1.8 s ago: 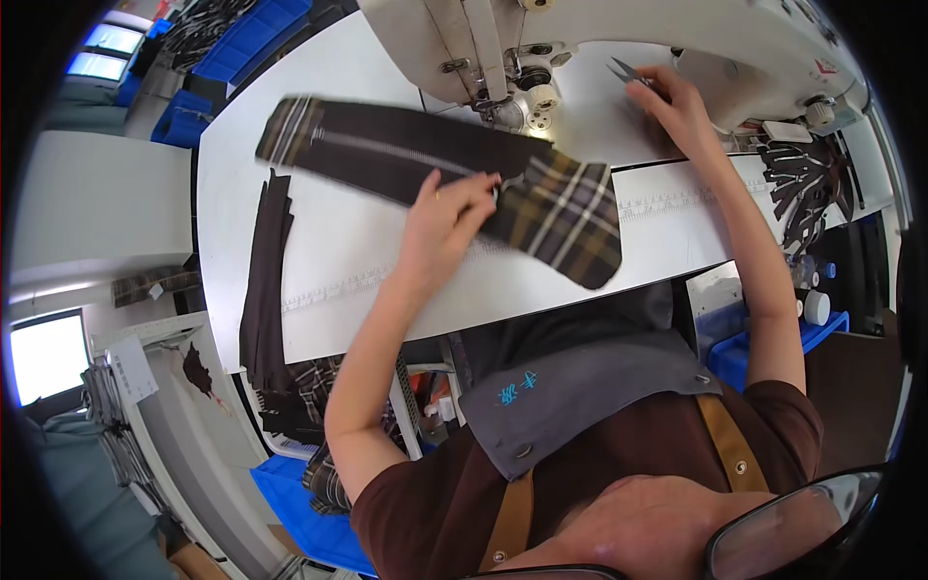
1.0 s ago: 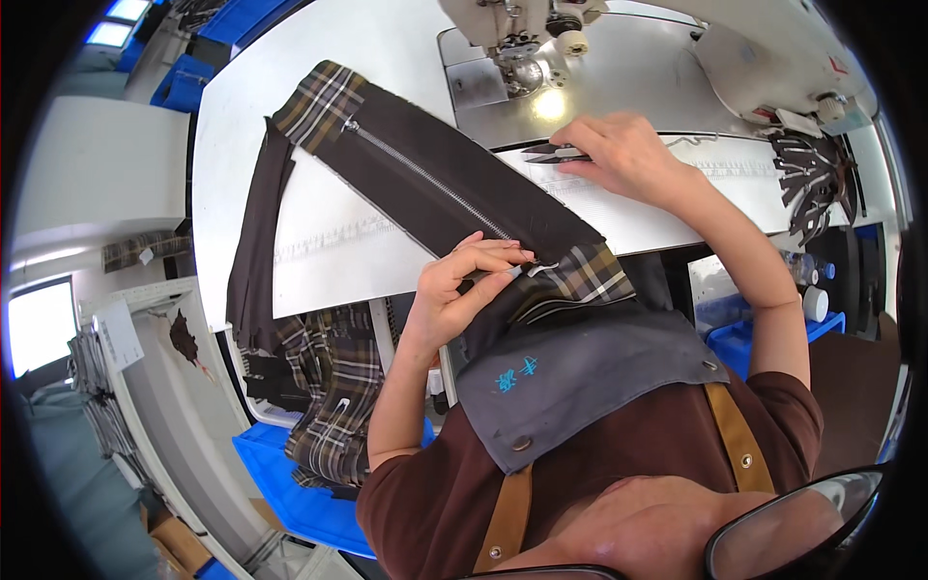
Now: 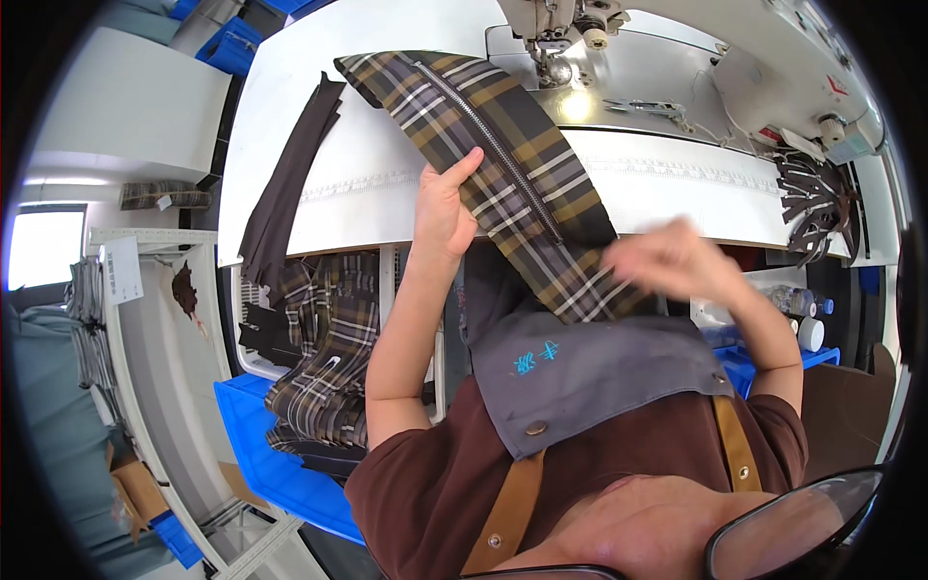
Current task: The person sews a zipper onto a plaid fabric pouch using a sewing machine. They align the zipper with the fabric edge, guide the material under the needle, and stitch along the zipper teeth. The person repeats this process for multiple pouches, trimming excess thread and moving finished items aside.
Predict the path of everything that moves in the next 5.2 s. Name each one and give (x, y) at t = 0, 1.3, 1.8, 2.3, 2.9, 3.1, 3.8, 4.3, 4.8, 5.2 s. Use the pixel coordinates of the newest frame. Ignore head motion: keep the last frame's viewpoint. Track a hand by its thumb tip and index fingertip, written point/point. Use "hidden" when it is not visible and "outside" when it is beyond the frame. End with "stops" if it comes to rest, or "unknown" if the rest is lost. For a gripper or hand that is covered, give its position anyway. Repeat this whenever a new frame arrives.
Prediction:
plaid panel with sewn zipper and dark lining: (500, 167) (358, 319) (337, 338) hidden hidden hidden hidden hidden hidden hidden
plaid panel with zipper slot: hidden hidden (277, 292) (449, 131) (508, 163) (509, 155) (563, 152) (567, 154) (556, 152) (554, 152)
left hand: (477, 151)/(472, 126) (364, 317)/(355, 313) (288, 298)/(280, 288) outside (527, 116)/(535, 89) (538, 124)/(521, 67) (535, 107)/(530, 87) (554, 126)/(545, 92) (525, 115)/(527, 90) (523, 109)/(527, 89)
right hand: (626, 278)/(606, 258) (679, 100)/(667, 83) (656, 124)/(648, 86) (516, 137)/(493, 133) (581, 194)/(547, 172) (561, 152)/(544, 135) (591, 88)/(586, 82) (607, 72)/(615, 75) (680, 154)/(676, 136) (818, 205)/(817, 196)

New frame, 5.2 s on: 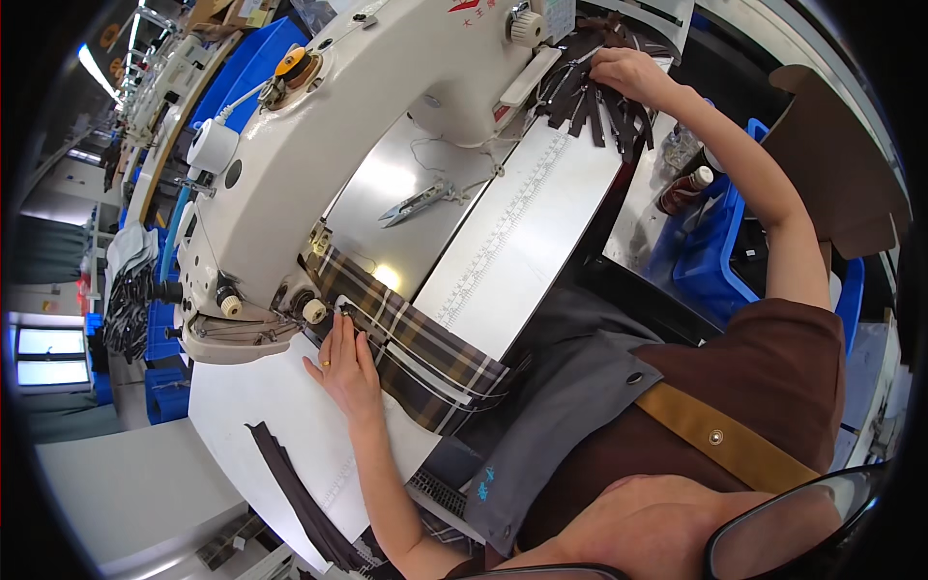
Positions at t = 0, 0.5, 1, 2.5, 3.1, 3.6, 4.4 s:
plaid panel with zipper slot: (406, 345) (406, 347) (404, 346) (380, 359) (380, 359) (426, 350) (421, 341)
brown zipper with metal teeth: hidden hidden (585, 80) (461, 391) (407, 353) (417, 346) (415, 348)
left hand: (361, 336)/(347, 319) (359, 338)/(346, 320) (358, 338)/(345, 319) (487, 430)/(489, 396) (440, 388)/(448, 377) (365, 331)/(356, 314) (364, 333)/(356, 315)
right hand: (600, 74)/(591, 68) (601, 80)/(597, 78) (605, 85)/(600, 80) (458, 373)/(410, 378) (392, 302)/(357, 313) (380, 302)/(367, 302) (379, 302)/(364, 302)

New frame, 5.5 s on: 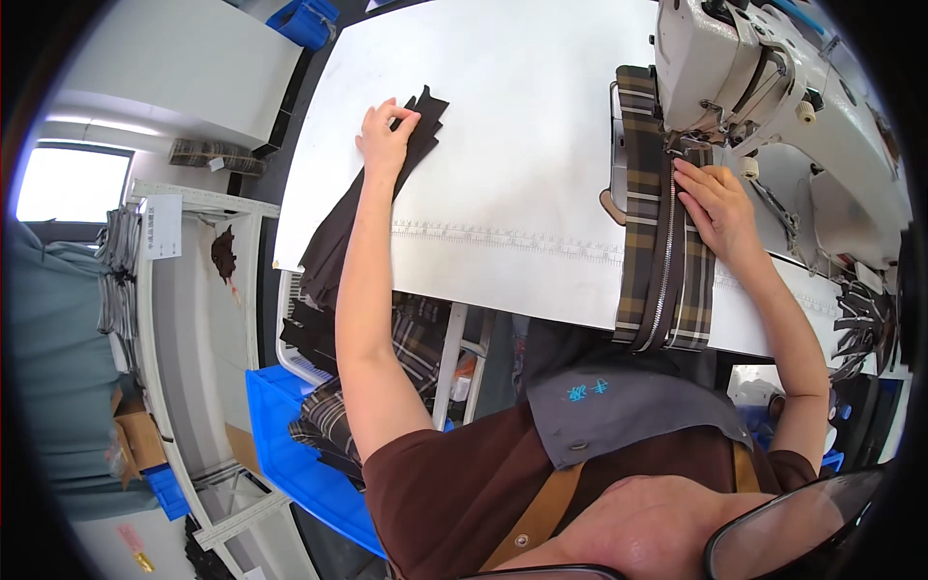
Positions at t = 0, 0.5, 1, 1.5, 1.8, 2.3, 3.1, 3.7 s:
plaid panel with zipper slot: (652, 225) (655, 222) (682, 258) (686, 269) (691, 277) stops
dark brown lining strip: (370, 196) (358, 194) (615, 265) (597, 272) (621, 252) stops
left hand: (417, 117)/(404, 112) (422, 92)/(420, 85) (575, 262)/(627, 197) (587, 211)/(620, 204) (634, 186)/(659, 170) (633, 193)/(658, 175) (631, 198)/(659, 174) (644, 215)/(663, 179)
right hand: (685, 194)/(682, 175) (685, 195)/(682, 176) (675, 205)/(678, 175) (669, 214)/(673, 178) stops

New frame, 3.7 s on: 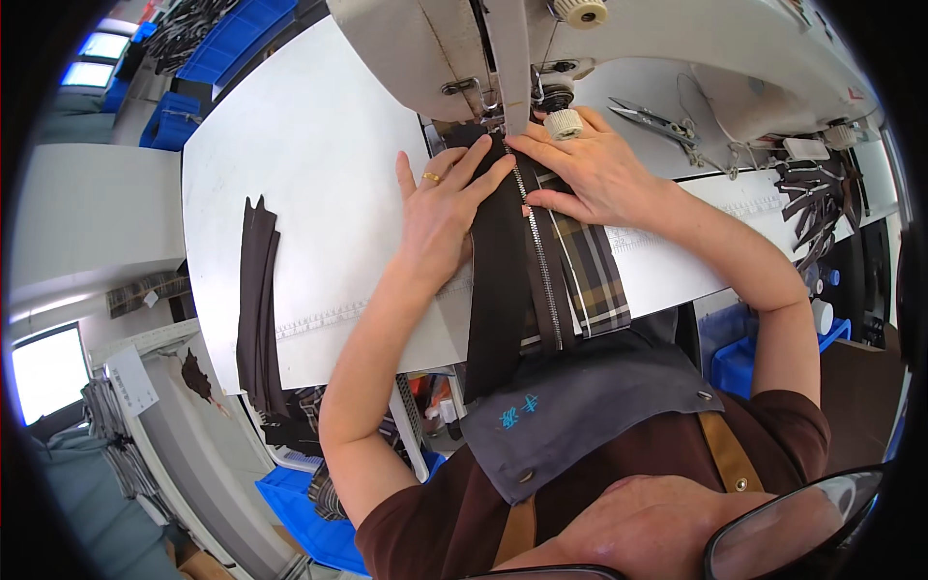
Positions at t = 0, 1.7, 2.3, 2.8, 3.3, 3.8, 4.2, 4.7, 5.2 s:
plaid panel with zipper slot: (586, 254) (572, 227) (574, 230) (576, 236) (573, 234) (576, 243) (576, 226) (554, 308) (577, 233)
brown zipper with metal teeth: (539, 244) (530, 235) (535, 244) (535, 246) (533, 241) (530, 246) (529, 229) (611, 155) (553, 250)
dark brown lining strip: (497, 261) (487, 261) (492, 260) (492, 262) (493, 259) (495, 261) (495, 232) (381, 210) (503, 252)
left hand: (506, 207)/(508, 159) (507, 201)/(504, 153) (511, 204)/(511, 157) (505, 208)/(510, 160) (500, 204)/(509, 160) (487, 194)/(501, 149) (509, 321)/(521, 296) (436, 216)/(425, 199) (523, 343)/(535, 314)

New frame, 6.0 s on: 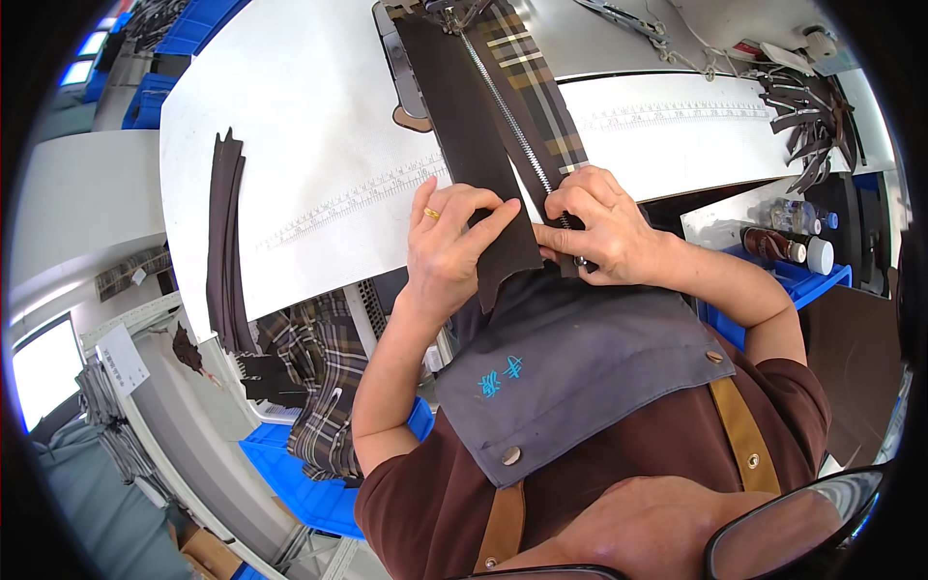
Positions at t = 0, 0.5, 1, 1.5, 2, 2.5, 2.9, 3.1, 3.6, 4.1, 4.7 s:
plaid panel with zipper slot: (539, 109) (547, 119) (545, 124) (536, 112) (536, 102) (535, 102) (530, 92) (531, 84) (515, 148) (498, 127) (489, 116)
brown zipper with metal teeth: (522, 138) (520, 139) (510, 140) (503, 132) (504, 132) (502, 128) (499, 120) (495, 109) (478, 68) (472, 56) (471, 50)
dark brown lining strip: (467, 138) (469, 138) (467, 144) (468, 143) (478, 154) (480, 150) (477, 146) (472, 138) (462, 114) (438, 64) (431, 48)
left hand: (504, 236)/(511, 205) (498, 242)/(512, 204) (507, 242)/(514, 205) (505, 251)/(516, 209) (454, 97)/(448, 74) (467, 100)/(447, 69) (464, 99)/(455, 65) (466, 99)/(459, 63) (467, 94)/(460, 65) (467, 98)/(462, 70) (456, 81)/(464, 60)
right hand: (562, 249)/(533, 234) (566, 256)/(565, 246) (553, 268)/(548, 257) (560, 234)/(540, 200) (564, 236)/(532, 214) (558, 237)/(531, 212) (544, 225)/(523, 184) (542, 212)/(517, 170) (514, 134)/(497, 109) (513, 86)/(494, 72) (517, 84)/(482, 68)

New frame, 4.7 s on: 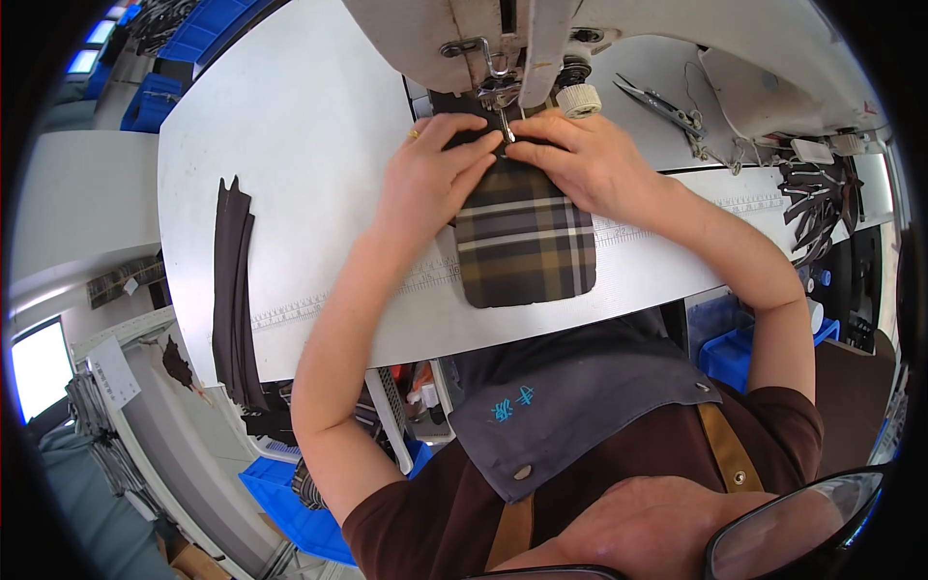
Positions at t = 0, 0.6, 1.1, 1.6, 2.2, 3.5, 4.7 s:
plaid panel with zipper slot: (522, 210) (510, 192) (515, 198) (521, 197) (523, 199) (517, 196) (514, 170)
dark brown lining strip: (464, 119) (463, 107) (455, 109) (456, 100) (448, 99) (460, 98) hidden
left hand: (487, 160)/(499, 138) (476, 137)/(489, 114) (479, 138)/(491, 117) (487, 136)/(494, 125) (490, 132)/(497, 122) (477, 129)/(483, 115) (477, 113)/(476, 103)
right hand: (550, 167)/(517, 148) (543, 95)/(530, 101) (519, 90)/(515, 110) (517, 83)/(517, 111) (516, 82)/(517, 115) (515, 126)/(516, 119) (544, 250)/(525, 225)

